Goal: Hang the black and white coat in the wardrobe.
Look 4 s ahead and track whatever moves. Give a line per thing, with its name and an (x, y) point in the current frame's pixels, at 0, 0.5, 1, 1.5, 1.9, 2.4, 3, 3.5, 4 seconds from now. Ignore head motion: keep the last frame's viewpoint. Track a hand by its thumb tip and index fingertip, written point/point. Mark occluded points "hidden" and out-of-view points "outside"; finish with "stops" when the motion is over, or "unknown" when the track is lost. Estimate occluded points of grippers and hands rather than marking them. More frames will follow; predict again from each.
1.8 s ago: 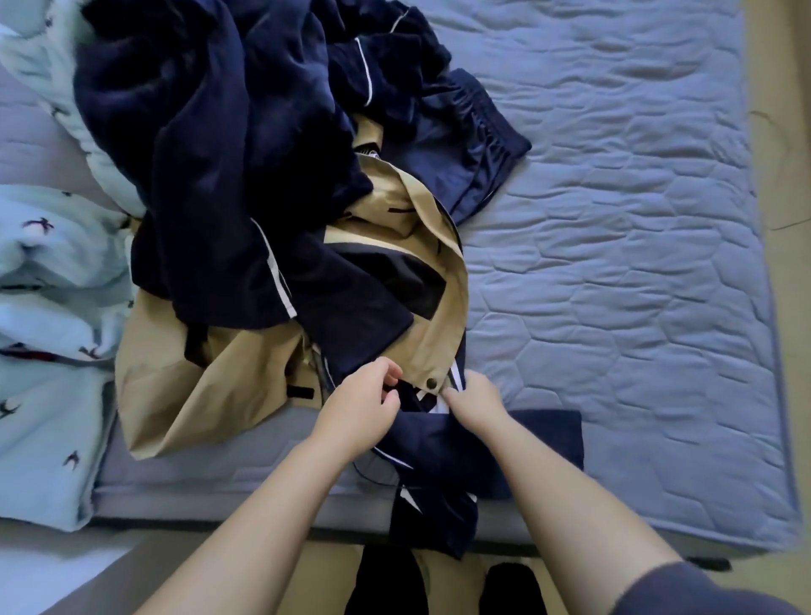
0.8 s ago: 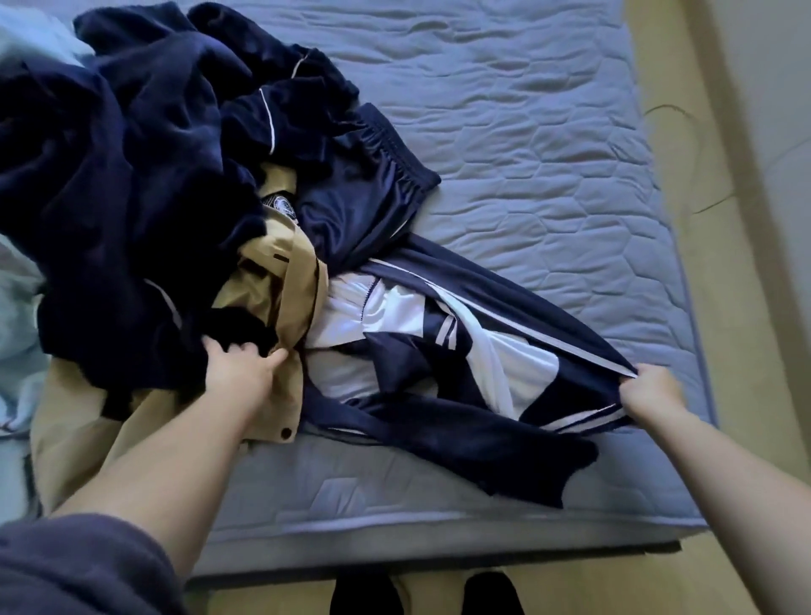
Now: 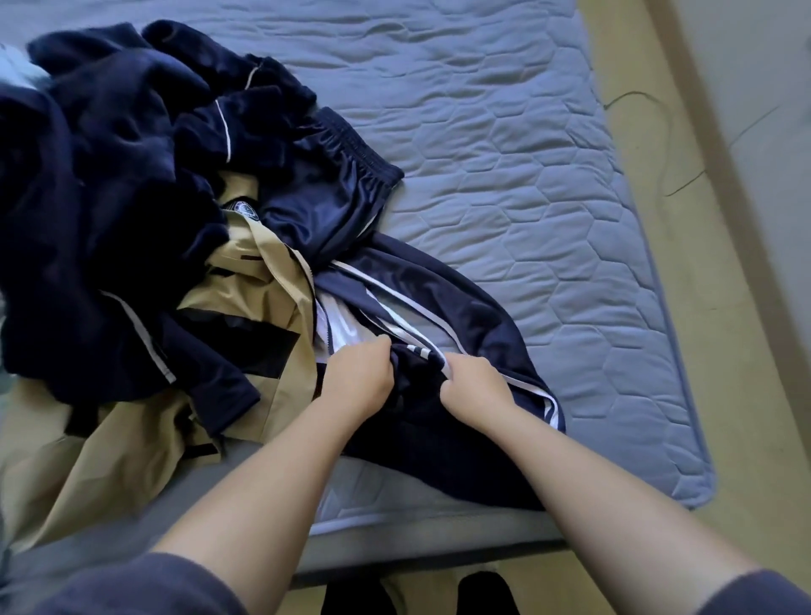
black and white zip jacket: (437, 374) (474, 403) hidden hidden hidden hidden hidden hidden hidden
left hand: (382, 350)/(379, 355) (426, 287)/(426, 316) unknown
right hand: (458, 381)/(449, 381) (549, 360)/(524, 355) unknown

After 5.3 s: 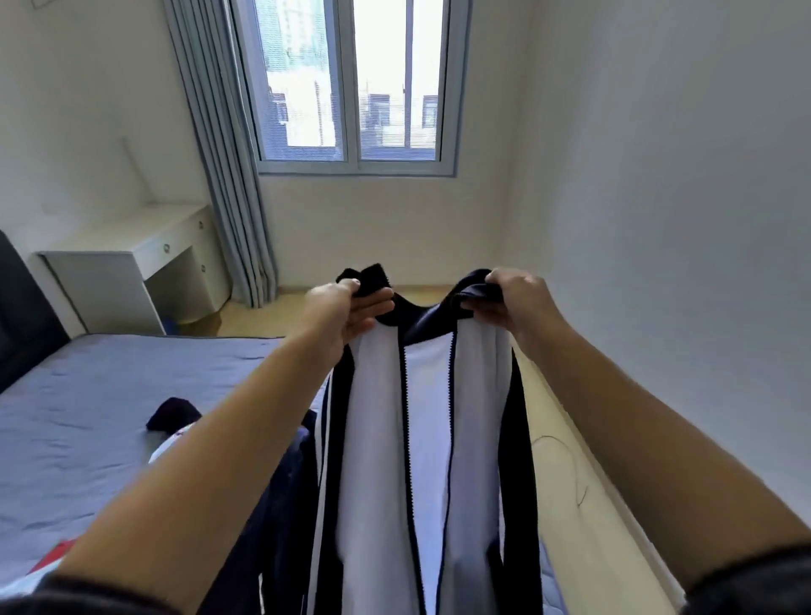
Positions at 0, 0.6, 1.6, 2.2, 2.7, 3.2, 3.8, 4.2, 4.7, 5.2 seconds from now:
black and white zip jacket: (424, 450) (417, 566) (418, 587) (420, 595) (418, 597) (415, 600) (416, 600) (417, 601) stops
left hand: (355, 285)/(373, 286) outside outside outside outside outside outside outside outside outside
right hand: (487, 281)/(478, 281) outside outside outside outside outside outside outside outside outside

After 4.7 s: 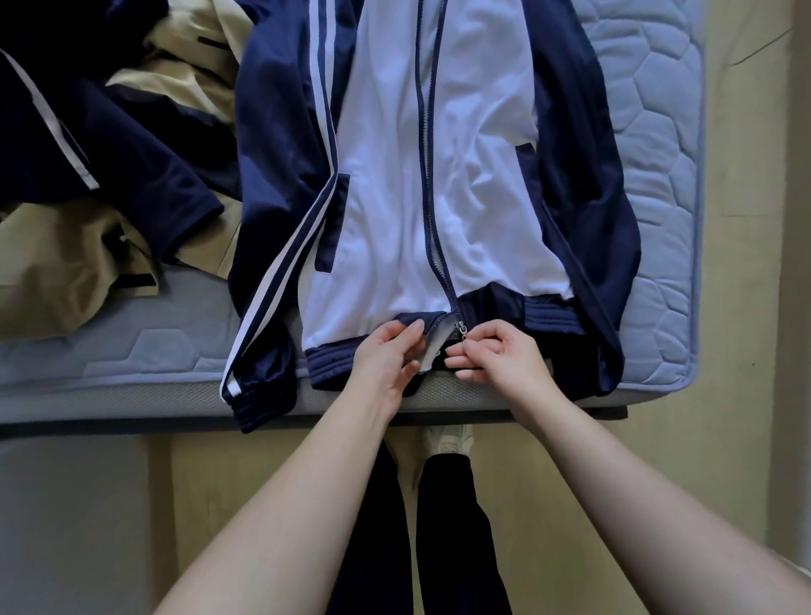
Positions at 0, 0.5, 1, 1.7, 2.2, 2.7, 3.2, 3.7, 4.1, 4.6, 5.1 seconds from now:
black and white zip jacket: (431, 190) (432, 194) (435, 194) (441, 190) (440, 188) (436, 195) (437, 195) (446, 192) (448, 191) stops
left hand: (424, 322)/(415, 328) (423, 310)/(417, 319) (447, 311)/(436, 323) (457, 307)/(448, 321) (454, 311)/(442, 326) (425, 298)/(418, 306) (411, 296)/(402, 307) (448, 300)/(436, 316) (450, 293)/(439, 307) stops
right hand: (464, 345)/(463, 338) (448, 350)/(446, 343) (453, 349)/(447, 350) (468, 334)/(461, 335) (467, 314)/(452, 335) (453, 320)/(451, 332) (432, 323)/(430, 330) (462, 318)/(464, 320) (461, 315)/(465, 319) (468, 309)/(481, 321) (469, 307)/(486, 321)

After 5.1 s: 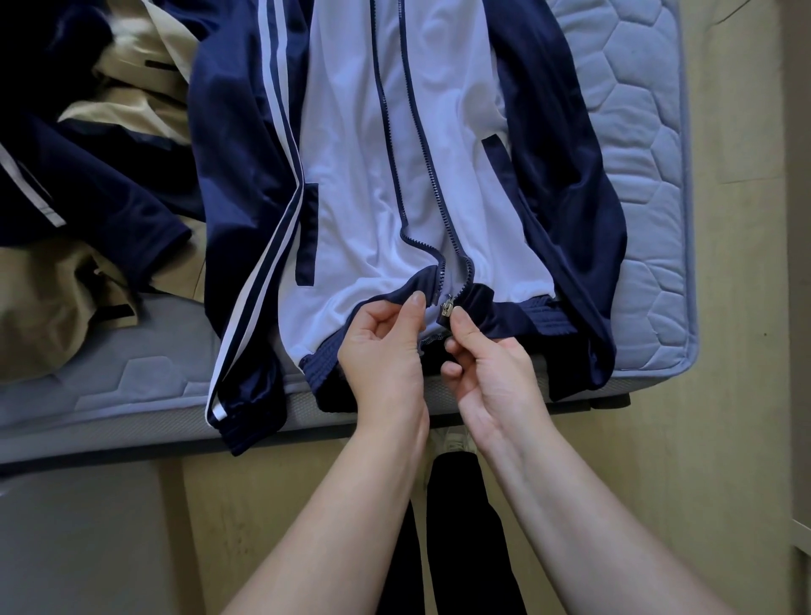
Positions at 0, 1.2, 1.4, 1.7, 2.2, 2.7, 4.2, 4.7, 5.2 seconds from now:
black and white zip jacket: (412, 190) (404, 198) (400, 190) (391, 179) (374, 167) (380, 173) (380, 138) (390, 158) (388, 180)
left hand: (419, 296)/(410, 312) (414, 315)/(405, 331) (409, 328)/(400, 343) (400, 321)/(392, 336) (381, 334)/(376, 346) (387, 343)/(380, 357) (396, 271)/(385, 286) (393, 222)/(388, 247) (395, 195)/(385, 216)
right hand: (444, 312)/(461, 326) (440, 309)/(445, 330) (474, 283)/(471, 306) (437, 292)/(441, 317) (415, 314)/(424, 311) (408, 328)/(417, 336) (423, 184)/(434, 188) (426, 164)/(425, 157) (432, 66)/(438, 70)

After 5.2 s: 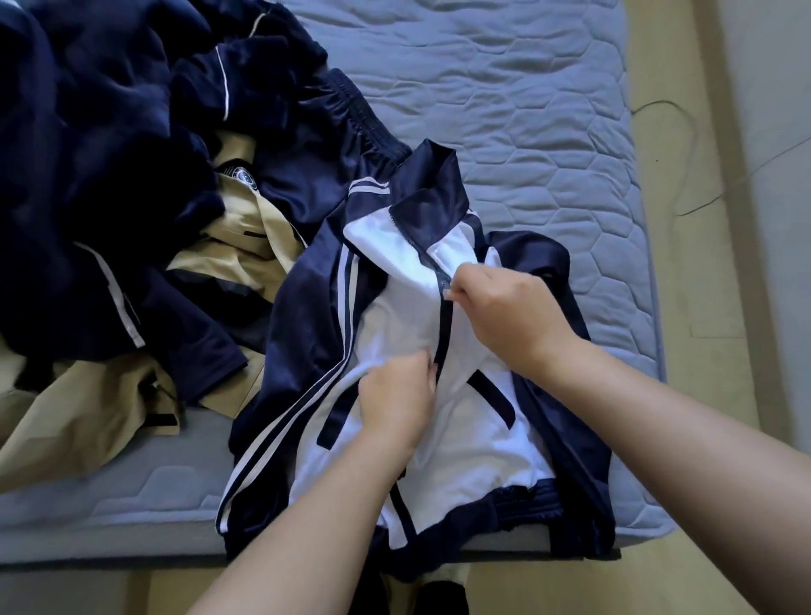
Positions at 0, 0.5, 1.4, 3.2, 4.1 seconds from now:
black and white zip jacket: (424, 355) (429, 356) (475, 449) hidden hidden
left hand: (426, 359)/(417, 376) (432, 325)/(406, 328) (429, 289)/(452, 281) unknown
right hand: (468, 288)/(474, 296) (456, 249)/(468, 256) (532, 372)/(536, 374) unknown

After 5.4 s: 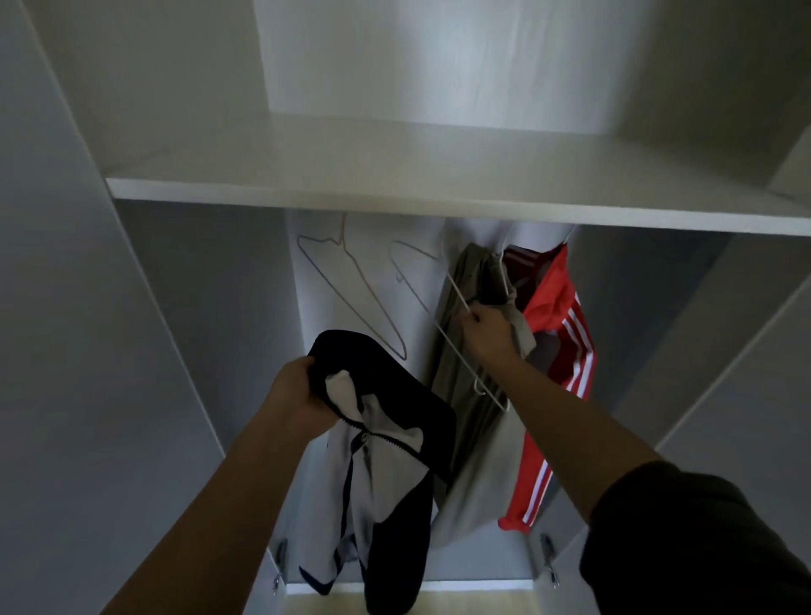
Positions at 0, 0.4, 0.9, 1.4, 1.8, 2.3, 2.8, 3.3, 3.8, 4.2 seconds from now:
black and white zip jacket: (378, 463) (382, 539) (378, 562) (386, 545) (406, 556) (419, 587) (416, 610) (402, 605) (433, 592) (477, 589)
white wire hanger: (450, 323) (507, 513) outside outside outside outside outside outside outside (527, 544)
left hand: (328, 365)/(358, 359) (343, 398)/(375, 393) (357, 415)/(388, 414) (335, 350)/(352, 349) (355, 349)/(362, 354) (390, 362)/(385, 373) (343, 373)/(332, 394) (354, 392)/(347, 378) (361, 369)/(362, 384) (389, 387)/(392, 404)
right hand: (465, 316)/(457, 329) (515, 429)/(505, 457) (652, 426)/(613, 482) (476, 507)/(464, 573) (520, 561)/outside (530, 595)/outside (494, 609)/outside (513, 603)/(472, 598) (504, 559)/(491, 602) (520, 450)/(518, 486)

